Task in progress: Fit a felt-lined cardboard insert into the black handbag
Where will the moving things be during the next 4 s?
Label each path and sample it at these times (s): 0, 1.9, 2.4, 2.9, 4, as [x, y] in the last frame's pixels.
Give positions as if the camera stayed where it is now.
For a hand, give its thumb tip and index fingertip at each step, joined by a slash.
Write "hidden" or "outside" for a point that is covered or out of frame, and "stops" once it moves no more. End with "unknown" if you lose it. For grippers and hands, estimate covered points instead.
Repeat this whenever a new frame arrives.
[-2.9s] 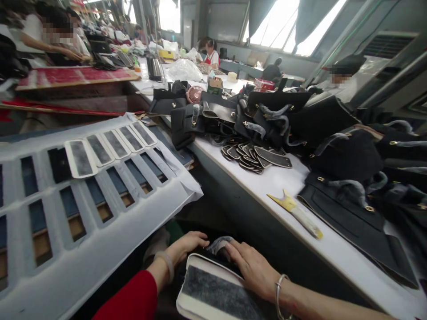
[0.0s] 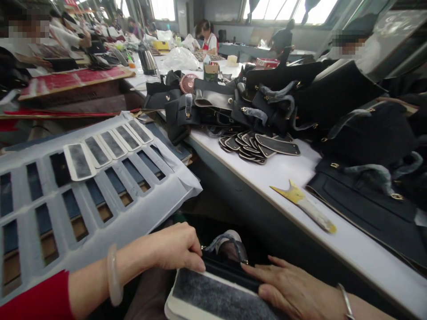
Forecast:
black handbag: [227, 271] [267, 288] [266, 287] [238, 275] [239, 279]
grey felt-lined insert with white edge: [223, 300] [250, 308] [248, 305] [236, 306] [234, 309]
left hand: [201, 271]/[199, 275] outside outside outside outside

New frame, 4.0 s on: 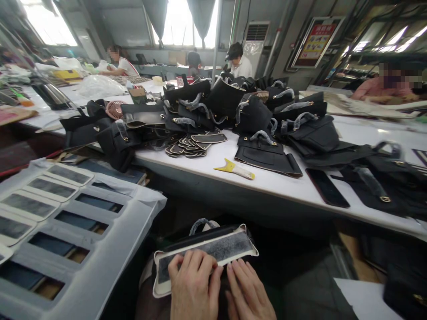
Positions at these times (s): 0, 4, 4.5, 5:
black handbag: [204, 238] [216, 234] [214, 231] [218, 228]
grey felt-lined insert with white edge: [206, 258] [222, 245] [223, 243] [235, 239]
left hand: [214, 266]/[218, 273] [282, 230]/[263, 260] [279, 236]/[256, 260] [267, 252]/[252, 251]

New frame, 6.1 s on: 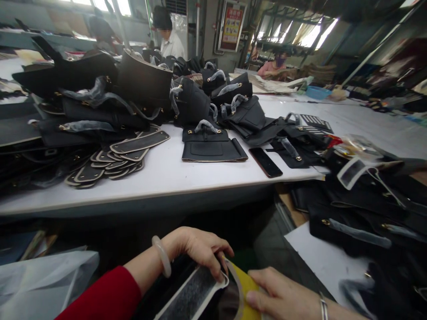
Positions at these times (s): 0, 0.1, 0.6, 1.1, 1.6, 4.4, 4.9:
grey felt-lined insert with white edge: [193, 293] [194, 293] [197, 290] [199, 287] [200, 286] [201, 287] [204, 287]
yellow plastic scraper: [234, 274] [243, 292] [236, 285] [231, 281] [225, 276] hidden hidden
left hand: [222, 301]/[234, 261] [220, 298]/[233, 255] [218, 288]/[233, 250] [214, 284]/[234, 249] [212, 283]/[234, 247] [206, 258]/[214, 260] [204, 263]/[210, 275]

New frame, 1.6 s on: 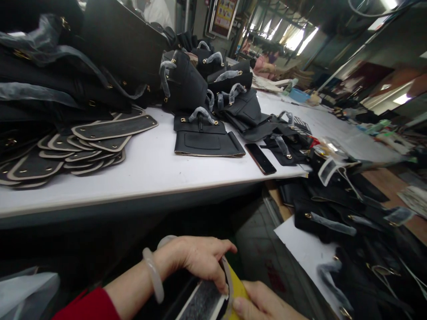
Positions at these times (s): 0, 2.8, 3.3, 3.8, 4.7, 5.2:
black handbag: [180, 293] [184, 295] [184, 298] [185, 312] [189, 299] [187, 304]
grey felt-lined insert with white edge: [204, 304] [210, 311] [212, 309] outside [210, 299] [212, 301]
yellow plastic scraper: [237, 293] hidden hidden [202, 237] [222, 245] [221, 247]
left hand: [220, 301]/[236, 251] [215, 275]/[219, 272] [211, 281]/[216, 290] [213, 278]/[218, 297] [201, 273]/[190, 236] [206, 272]/[205, 253]

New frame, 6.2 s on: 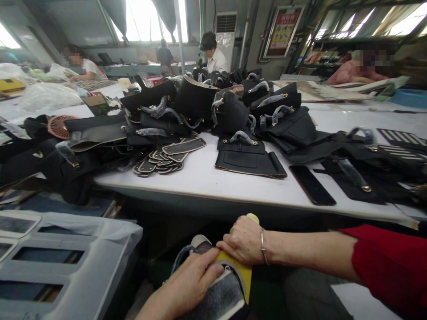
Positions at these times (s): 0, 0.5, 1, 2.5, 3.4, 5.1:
black handbag: [204, 289] [202, 291] [201, 302] [206, 288] [182, 290] [178, 290]
grey felt-lined insert with white edge: [219, 298] [218, 301] [215, 313] [204, 304] [188, 309] outside
yellow plastic scraper: [240, 260] [241, 264] [244, 277] [240, 247] [187, 252] [134, 302]
left hand: [222, 266]/[225, 267] [222, 265]/[224, 272] [224, 273]/[225, 281] [223, 269]/[218, 280] outside/[128, 315] outside/[138, 319]
right hand: [218, 243]/[233, 247] [219, 245]/[235, 250] [222, 252]/[237, 260] [228, 261]/[226, 253] [178, 266]/[189, 272] [132, 313]/[140, 297]

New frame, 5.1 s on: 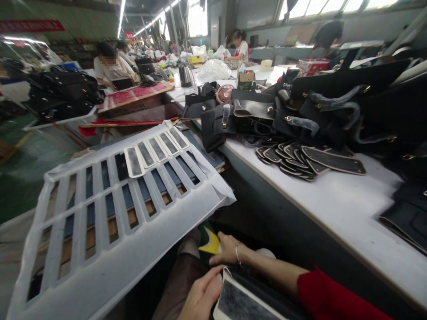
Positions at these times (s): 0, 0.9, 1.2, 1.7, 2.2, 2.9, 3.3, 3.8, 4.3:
black handbag: [264, 289] [262, 294] [259, 290] [257, 286] [258, 288] [263, 292] [264, 294] [265, 303] outside
grey felt-lined insert with white edge: [247, 304] [239, 302] [238, 297] [237, 295] [236, 298] [237, 303] [238, 306] [233, 308] [228, 319]
yellow plastic scraper: [212, 242] [226, 254] [223, 254] [225, 256] [229, 259] [232, 261] [234, 263] [237, 270] [246, 286]
left hand: [223, 273]/[233, 270] [215, 270]/[211, 248] [212, 270]/[196, 246] [217, 276]/[218, 258] [220, 279]/[224, 271] [219, 279]/[225, 270] [220, 279]/[226, 270] [221, 281]/[228, 271] [215, 272]/[226, 295]
right hand: [210, 247]/[216, 243] [205, 249]/[224, 241] [201, 255]/[220, 241] [201, 260]/[219, 242] [203, 259]/[222, 245] [206, 255]/[227, 247] [207, 253]/[229, 249] [211, 252]/[232, 255] [222, 259]/[241, 272]

